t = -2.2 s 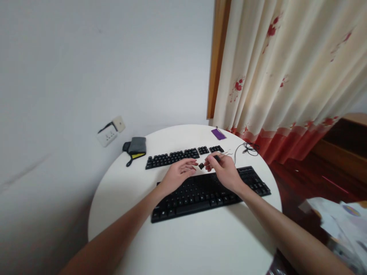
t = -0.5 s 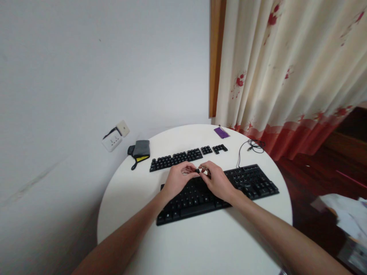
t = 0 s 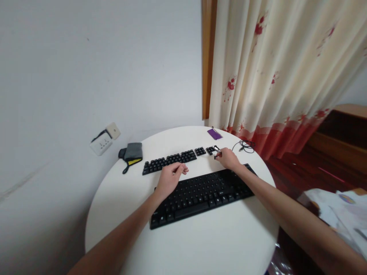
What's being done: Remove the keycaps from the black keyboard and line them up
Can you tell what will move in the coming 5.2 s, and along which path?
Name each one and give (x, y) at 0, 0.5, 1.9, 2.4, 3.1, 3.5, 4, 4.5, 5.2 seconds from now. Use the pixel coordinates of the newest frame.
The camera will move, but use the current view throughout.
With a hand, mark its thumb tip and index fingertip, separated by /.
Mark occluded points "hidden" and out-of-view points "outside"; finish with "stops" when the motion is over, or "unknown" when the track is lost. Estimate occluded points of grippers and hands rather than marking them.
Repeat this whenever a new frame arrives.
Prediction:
wire keycap puller with black handle: (218, 150) (220, 152) (242, 142) (265, 162) (266, 168) (229, 158) (201, 165) (205, 165) (203, 167)
black keycap: hidden hidden hidden hidden (260, 176) (215, 165) (189, 171) (192, 173) (194, 169)
left hand: (185, 165)/(187, 171) (185, 165)/(187, 172) (186, 165)/(188, 173) (187, 166)/(188, 174) (188, 166)/(189, 175) (192, 171)/(193, 169) (191, 175)/(190, 172) (193, 175)/(195, 173) (190, 170)/(188, 166)
right hand: (217, 159)/(217, 158) (220, 160)/(221, 158) (243, 134)/(236, 141) (257, 160)/(258, 168) (260, 163)/(259, 171) (221, 153)/(219, 160) (195, 160)/(193, 167) (198, 161)/(195, 167) (197, 169)/(196, 168)

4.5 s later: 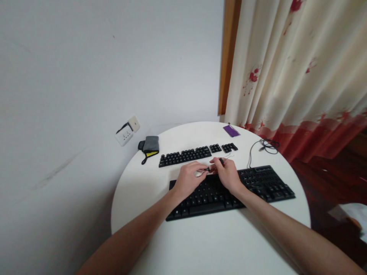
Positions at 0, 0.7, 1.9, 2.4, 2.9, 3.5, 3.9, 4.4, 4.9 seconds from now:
wire keycap puller with black handle: (221, 162) (219, 164) (239, 148) (240, 148) (240, 148) (239, 147) (238, 148) (238, 142) (209, 163)
black keycap: (208, 170) (210, 165) (235, 151) (235, 150) (236, 150) hidden hidden hidden hidden
left hand: (208, 171)/(210, 169) (205, 166)/(204, 162) (201, 161)/(202, 170) (201, 161)/(202, 170) (201, 161)/(203, 171) (202, 162)/(203, 171) (202, 162)/(203, 172) (195, 160)/(197, 167) (182, 182)/(184, 179)
right hand: (214, 157)/(210, 163) (212, 166)/(211, 165) (237, 155)/(238, 154) (236, 154)/(238, 154) (236, 152)/(239, 153) (235, 151)/(239, 152) (231, 152)/(236, 153) (232, 145)/(234, 149) (209, 155)/(202, 164)

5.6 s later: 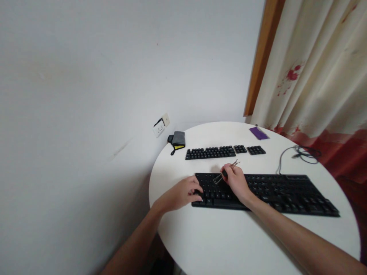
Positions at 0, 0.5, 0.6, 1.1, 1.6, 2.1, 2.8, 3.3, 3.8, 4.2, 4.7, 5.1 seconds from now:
wire keycap puller with black handle: (225, 173) (224, 174) (224, 174) (224, 174) (224, 174) (225, 174) (225, 175) (224, 174) (224, 175) (220, 174) (212, 180) (210, 180)
wide black keycap: (198, 193) (199, 194) (199, 195) (187, 160) stops
left hand: (201, 199)/(204, 195) (201, 195)/(204, 196) (201, 195)/(204, 195) (187, 161)/(189, 160) (190, 163)/(190, 162) (186, 162)/(184, 158) (187, 163)/(184, 162) (187, 163)/(183, 162) (186, 160)/(182, 163) (199, 161)/(199, 164) (215, 167)/(215, 170) (216, 169)/(216, 172)
right hand: (224, 165)/(221, 174) (224, 167)/(220, 175) (224, 167)/(220, 175) (223, 167)/(220, 175) (222, 167)/(220, 176) (224, 167)/(221, 176) (223, 167)/(220, 176) (223, 167)/(220, 176) (222, 167)/(220, 175) (215, 175)/(214, 176) (209, 185)/(211, 190) (208, 185)/(213, 192)

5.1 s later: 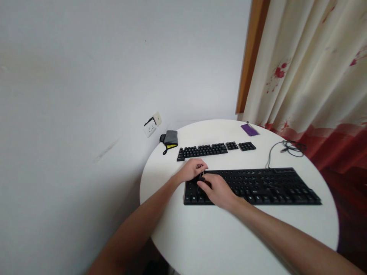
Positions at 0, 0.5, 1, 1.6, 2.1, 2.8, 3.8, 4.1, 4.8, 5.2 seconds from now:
wire keycap puller with black handle: (201, 178) (215, 164) (224, 158) (224, 159) (225, 159) (223, 161) stops
black keycap: hidden (205, 178) (213, 164) (214, 165) (215, 166) (213, 168) (201, 158) (189, 160) (186, 159) (185, 158)
left hand: (208, 167)/(208, 170) (206, 163)/(208, 164) (214, 168)/(215, 162) (213, 168)/(218, 164) (213, 169)/(219, 165) (214, 171)/(218, 170) (202, 162)/(202, 159) (190, 163)/(189, 160) (187, 161)/(185, 152) (187, 161)/(184, 151)
right hand: (200, 183)/(205, 190) (211, 163)/(208, 172) (220, 157)/(216, 163) (220, 156)/(215, 164) (220, 157)/(216, 165) (218, 161)/(218, 171) stops

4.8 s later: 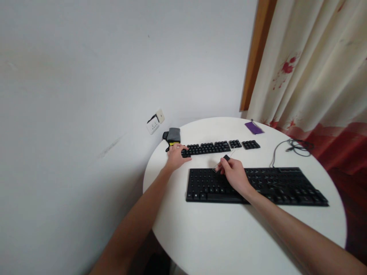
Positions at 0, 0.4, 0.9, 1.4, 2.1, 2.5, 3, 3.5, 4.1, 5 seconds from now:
wire keycap puller with black handle: (226, 159) (226, 158) (220, 162) (216, 167) (207, 176) (219, 162) (224, 158) stops
black keycap: hidden hidden hidden hidden hidden (210, 174) (214, 166) (211, 160) (192, 157) (191, 155)
left hand: (190, 158)/(188, 150) (189, 158)/(187, 149) (178, 144)/(180, 141) (184, 146)/(187, 145) (203, 160)/(206, 160) (205, 158)/(208, 158) (217, 170)/(218, 164) (211, 162)/(212, 159) (193, 160)/(193, 155) (192, 157)/(188, 146)
right hand: (221, 158)/(218, 168) (220, 158)/(218, 168) (216, 164)/(214, 171) (214, 169)/(213, 176) (206, 179)/(209, 187) (215, 163)/(212, 170) (221, 158)/(217, 163) (223, 156)/(219, 161) (223, 157)/(219, 163) (221, 158)/(217, 164)

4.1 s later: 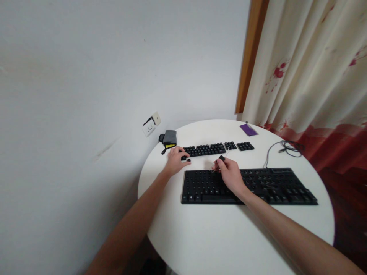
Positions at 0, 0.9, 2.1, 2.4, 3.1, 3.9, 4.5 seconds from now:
wire keycap puller with black handle: (221, 159) (220, 160) (207, 179) (214, 165) (220, 160) stops
black keycap: hidden hidden hidden (207, 178) (210, 168) (197, 158) (192, 161)
left hand: (189, 162)/(189, 157) (188, 160)/(184, 149) (204, 169)/(206, 170) (204, 166)/(207, 166) (213, 171)/(215, 167) (199, 159)/(199, 157) (193, 163)/(193, 153)
right hand: (218, 159)/(214, 165) (216, 160)/(213, 166) (206, 182)/(211, 191) (211, 166)/(209, 175) (215, 160)/(213, 167) stops

